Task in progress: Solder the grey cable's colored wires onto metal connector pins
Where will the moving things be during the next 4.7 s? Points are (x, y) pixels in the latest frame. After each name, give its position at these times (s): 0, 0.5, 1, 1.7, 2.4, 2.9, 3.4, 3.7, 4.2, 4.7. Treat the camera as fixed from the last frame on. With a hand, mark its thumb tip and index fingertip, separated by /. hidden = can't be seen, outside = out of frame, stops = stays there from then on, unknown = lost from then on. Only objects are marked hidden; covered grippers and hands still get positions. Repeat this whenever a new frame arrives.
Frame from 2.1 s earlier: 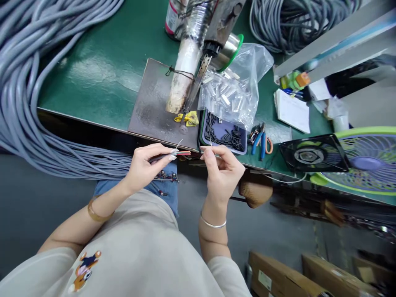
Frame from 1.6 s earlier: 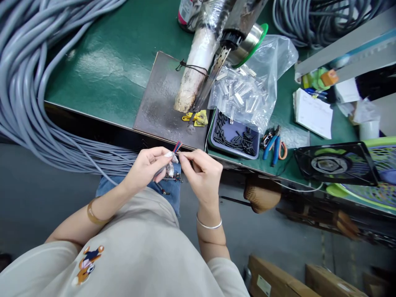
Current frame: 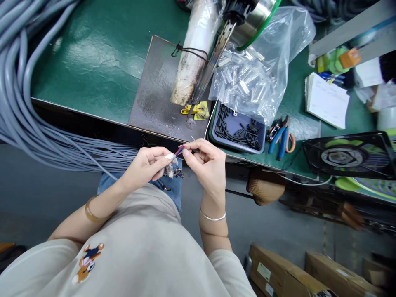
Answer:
left hand: (180, 156)/(170, 168) (182, 157)/(171, 169) (178, 154)/(172, 163) (177, 157)/(172, 164) (180, 156)/(172, 163) (177, 157)/(171, 169) (179, 162)/(171, 171) (180, 160)/(169, 171) (180, 163)/(176, 168) (178, 158)/(174, 159)

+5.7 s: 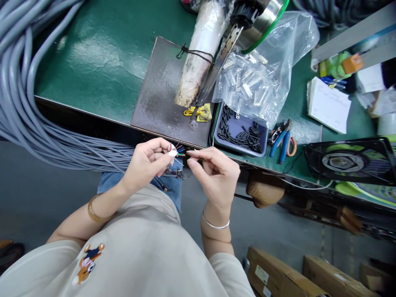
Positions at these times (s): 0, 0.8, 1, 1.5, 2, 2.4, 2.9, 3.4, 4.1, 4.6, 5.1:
grey cable with colored wire ends: (173, 153) (175, 153) (172, 151) (171, 151) (169, 154) (170, 153) (172, 155) (149, 174) (159, 157) (171, 163) (174, 169)
left hand: (178, 153)/(171, 154) (178, 155)/(172, 155) (177, 151)/(170, 153) (175, 151)/(168, 151) (174, 157)/(167, 155) (177, 156)/(168, 155) (179, 159)/(170, 156) (152, 176)/(149, 178) (165, 160)/(157, 160) (177, 166)/(171, 167) (179, 169)/(180, 174)
right hand: (189, 159)/(188, 154) (190, 152)/(186, 153) (191, 155)/(188, 146) (188, 159)/(185, 151) (182, 159)/(180, 154) (180, 156)/(178, 159) (182, 155)/(179, 158) (209, 162)/(202, 155) (190, 161)/(188, 155) (174, 158)/(172, 154) unknown

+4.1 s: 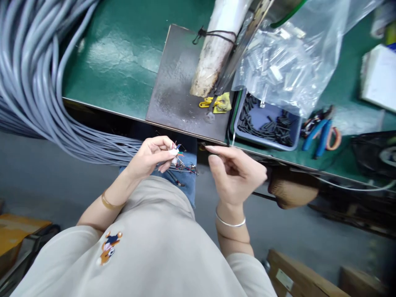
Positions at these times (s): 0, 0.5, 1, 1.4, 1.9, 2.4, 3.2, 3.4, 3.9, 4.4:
grey cable with colored wire ends: (174, 152) (187, 157) (191, 163) (202, 185) (154, 142) (165, 144) (187, 140) (193, 138) (197, 128) (199, 123)
metal multi-pin connector: hidden hidden hidden hidden (273, 107) (263, 117) (257, 136) (217, 130) (210, 122) (211, 118)
left hand: (180, 154)/(172, 155) (193, 161)/(187, 161) (196, 164)/(197, 169) (205, 185)/(207, 192) (158, 143)/(151, 144) (170, 148)/(163, 148) (192, 141)/(185, 144) (198, 140)/(192, 142) (203, 128)/(196, 133) (204, 125)/(199, 128)
right hand: (207, 156)/(206, 149) (190, 153)/(188, 149) unknown

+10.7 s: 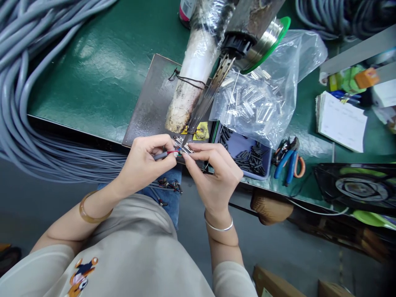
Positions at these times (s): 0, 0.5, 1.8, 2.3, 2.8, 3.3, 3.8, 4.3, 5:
grey cable with colored wire ends: (170, 154) (169, 154) (171, 155) (173, 151) (173, 153) (172, 153) (172, 164) (164, 162) (166, 162)
metal multi-pin connector: (183, 148) (182, 145) (182, 153) (183, 147) (182, 148) (181, 148) (183, 153) (175, 156) (177, 155)
left hand: (175, 155)/(173, 161) (175, 155)/(173, 161) (176, 159)/(169, 161) (179, 154)/(173, 159) (176, 156)/(173, 160) (178, 156)/(171, 158) (179, 168)/(172, 161) (173, 162)/(169, 162) (174, 163)/(169, 164)
right hand: (188, 154)/(189, 160) (186, 152)/(188, 158) (201, 167)/(204, 164) (189, 159)/(190, 164) (189, 160)/(190, 167) (186, 160)/(187, 166) (191, 162)/(193, 166) (184, 165)/(182, 169) (185, 166)/(184, 170)

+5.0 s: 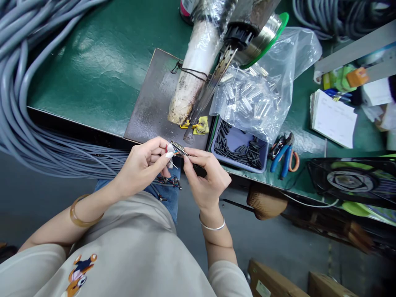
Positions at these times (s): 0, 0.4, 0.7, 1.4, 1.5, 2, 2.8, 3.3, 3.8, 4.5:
grey cable with colored wire ends: (168, 154) (170, 155) (169, 157) (169, 156) (168, 157) (167, 163) (148, 178) (170, 157) (169, 151) (174, 144)
metal multi-pin connector: (179, 148) (180, 148) (179, 148) (174, 147) (175, 147) (173, 147) (162, 162) (179, 148) (179, 144) (184, 138)
left hand: (176, 154)/(171, 156) (175, 157)/(172, 157) (175, 159)/(173, 157) (175, 156)/(171, 155) (175, 157)/(176, 152) (170, 163)/(170, 163) (155, 181)/(148, 178) (176, 158)/(171, 156) (174, 151)/(168, 150) (178, 146)/(174, 145)
right hand: (186, 158)/(186, 162) (187, 157)/(187, 161) (187, 158)/(187, 161) (187, 162)/(188, 163) (183, 164)/(184, 167) (186, 173)/(188, 177) (174, 177)/(175, 182) (187, 162)/(187, 162) (185, 160)/(186, 165) (190, 154)/(192, 158)

